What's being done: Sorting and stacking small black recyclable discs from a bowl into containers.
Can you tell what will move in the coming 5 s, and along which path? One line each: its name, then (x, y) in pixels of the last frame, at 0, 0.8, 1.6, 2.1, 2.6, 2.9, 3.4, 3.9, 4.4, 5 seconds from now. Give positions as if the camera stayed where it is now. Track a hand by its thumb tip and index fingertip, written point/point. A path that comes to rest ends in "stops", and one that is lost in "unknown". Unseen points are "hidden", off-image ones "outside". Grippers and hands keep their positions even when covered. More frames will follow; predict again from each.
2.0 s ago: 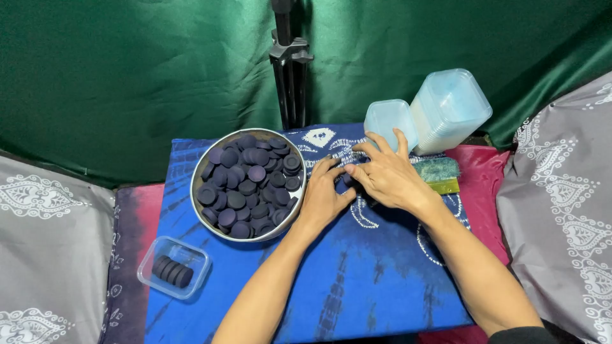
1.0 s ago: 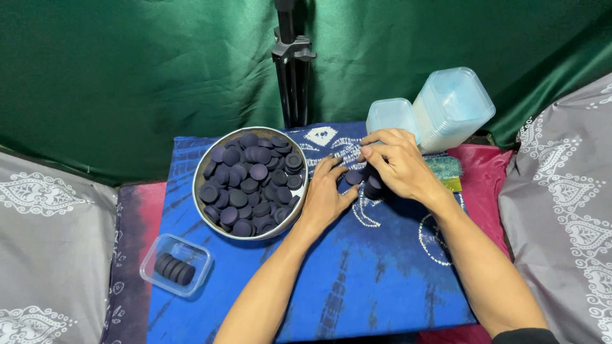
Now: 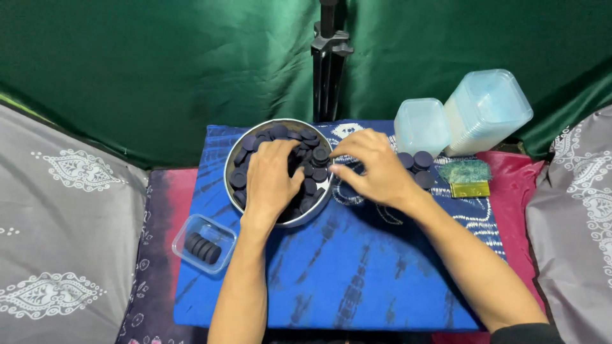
dark round disc: hidden (288, 163) (315, 156) (378, 154) (388, 166) (387, 168) stops
left hand: (299, 171)/(298, 144) (287, 173)/(284, 156) (322, 165)/(312, 143) (383, 167)/(368, 145) (392, 176)/(379, 155) (388, 180)/(377, 159) (386, 183)/(373, 158) (383, 183)/(382, 166) stops
right hand: (331, 167)/(331, 157) (308, 177)/(297, 172) (340, 179)/(326, 162) (408, 178)/(401, 143) (439, 158)/(451, 123) (436, 157)/(452, 123) (436, 157)/(450, 126) (433, 159)/(446, 129) (433, 159)/(443, 132) (432, 159)/(441, 136)

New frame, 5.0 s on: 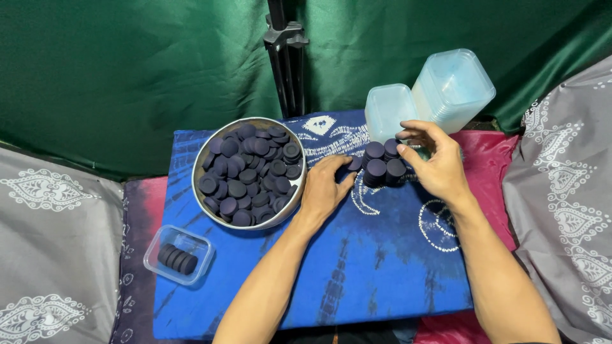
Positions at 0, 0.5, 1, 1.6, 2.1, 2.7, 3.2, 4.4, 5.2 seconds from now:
dark round disc: hidden hidden hidden hidden hidden (345, 145) (357, 147) (354, 162) (355, 162)
left hand: (354, 175)/(352, 160) (349, 181)/(350, 153) (285, 161)/(280, 141) (294, 163)/(288, 147) (288, 156)/(287, 143) (346, 167)/(338, 133) (360, 160)/(351, 136) (356, 170)/(350, 152) (356, 172)/(351, 153)
right hand: (398, 147)/(404, 123) (398, 145)/(401, 124) (307, 165)/(300, 149) (302, 165)/(298, 155) (300, 167)/(288, 149) (349, 156)/(349, 129) (360, 161)/(361, 139) (385, 142)/(382, 136) (384, 143)/(383, 139)

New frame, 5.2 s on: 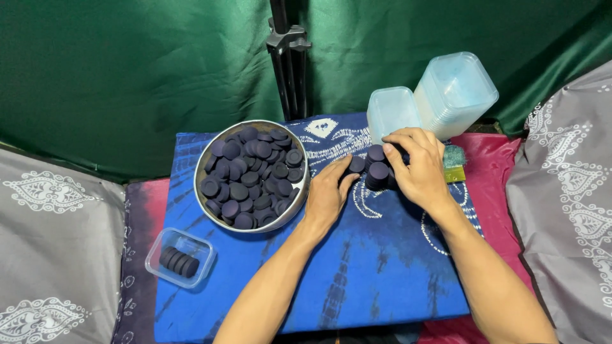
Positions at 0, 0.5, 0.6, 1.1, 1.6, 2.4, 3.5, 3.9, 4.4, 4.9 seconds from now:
dark round disc: hidden hidden hidden hidden hidden (325, 163) (359, 163) stops
left hand: (358, 175)/(353, 155) (306, 176)/(307, 151) (284, 181)/(284, 155) (273, 176)/(273, 163) (270, 160)/(270, 156) (325, 179)/(320, 149) (363, 174)/(356, 152) stops
right hand: (386, 145)/(385, 141) (350, 150)/(351, 140) (323, 159)/(323, 149) (287, 172)/(282, 165) (288, 177)/(279, 164) (332, 173)/(329, 153) (386, 150)/(388, 141) (386, 153)/(387, 144) stops

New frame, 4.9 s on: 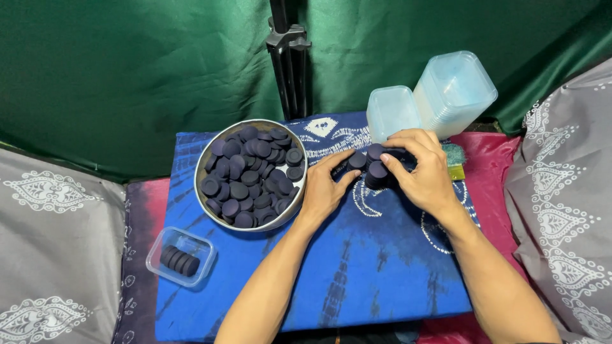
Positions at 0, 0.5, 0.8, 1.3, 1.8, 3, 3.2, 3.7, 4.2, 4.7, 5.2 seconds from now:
dark round disc: hidden hidden hidden hidden (279, 171) (356, 156) (357, 155) (352, 158) stops
left hand: (359, 172)/(354, 149) (339, 181)/(340, 144) (261, 189)/(264, 163) (276, 196)/(274, 177) (277, 182)/(273, 163) (357, 165)/(351, 146) (357, 165)/(351, 146) (331, 177)/(328, 150) (289, 170)/(288, 154) (284, 167)/(288, 161) (288, 170)/(289, 146)
right hand: (383, 155)/(385, 145) (369, 152)/(372, 143) (294, 165)/(291, 155) (295, 172)/(285, 168) (302, 166)/(296, 162) (399, 148)/(399, 137) (395, 149)/(396, 140) (362, 157)/(360, 150) (294, 158)/(291, 151) (300, 152)/(299, 145) (302, 151)/(301, 143)

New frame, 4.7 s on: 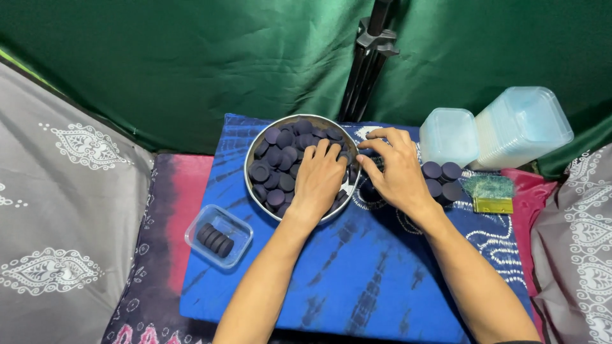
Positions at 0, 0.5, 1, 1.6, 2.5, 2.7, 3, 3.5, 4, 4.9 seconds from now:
dark round disc: hidden hidden (386, 176) (412, 174) (416, 169) stops
left hand: (335, 168)/(340, 163) (338, 172)/(346, 149) (392, 193)/(385, 160) (414, 190)/(406, 165) (422, 182)/(414, 155) (416, 193)/(412, 153) (404, 191)/(406, 160) (410, 193)/(409, 159) (413, 189)/(413, 162) (418, 182)/(410, 156)
right hand: (360, 157)/(360, 149) (364, 157)/(364, 148) (426, 166)/(427, 155) (470, 170)/(473, 166) (463, 175)/(465, 171) (463, 175)/(464, 171) (460, 176)/(462, 171) (456, 177)/(458, 173) (454, 178)/(456, 173) (451, 181)/(454, 175)

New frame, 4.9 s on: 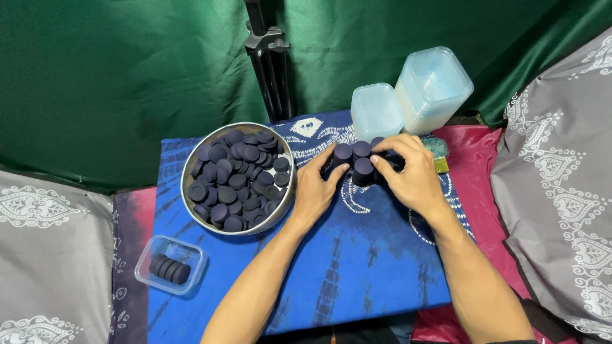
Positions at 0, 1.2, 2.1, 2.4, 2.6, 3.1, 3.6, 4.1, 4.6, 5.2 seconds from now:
dark round disc: hidden hidden hidden hidden hidden (293, 181) (339, 180) (344, 180) (338, 182) (338, 182)
left hand: (347, 165)/(336, 142) (346, 162)/(336, 140) (235, 192)/(230, 176) (233, 181)/(228, 179) (232, 172)/(235, 167) (299, 194)/(288, 164) (346, 193)/(327, 161) (351, 192)/(330, 160) (321, 183)/(314, 166) (255, 187)/(255, 173)
right hand: (373, 157)/(374, 150) (372, 157)/(372, 151) (246, 187)/(242, 177) (247, 185)/(240, 173) (248, 180)/(238, 165) (317, 184)/(305, 178) (392, 155)/(380, 155) (382, 161)/(376, 159) (339, 172)/(331, 170) (273, 184)/(268, 181)

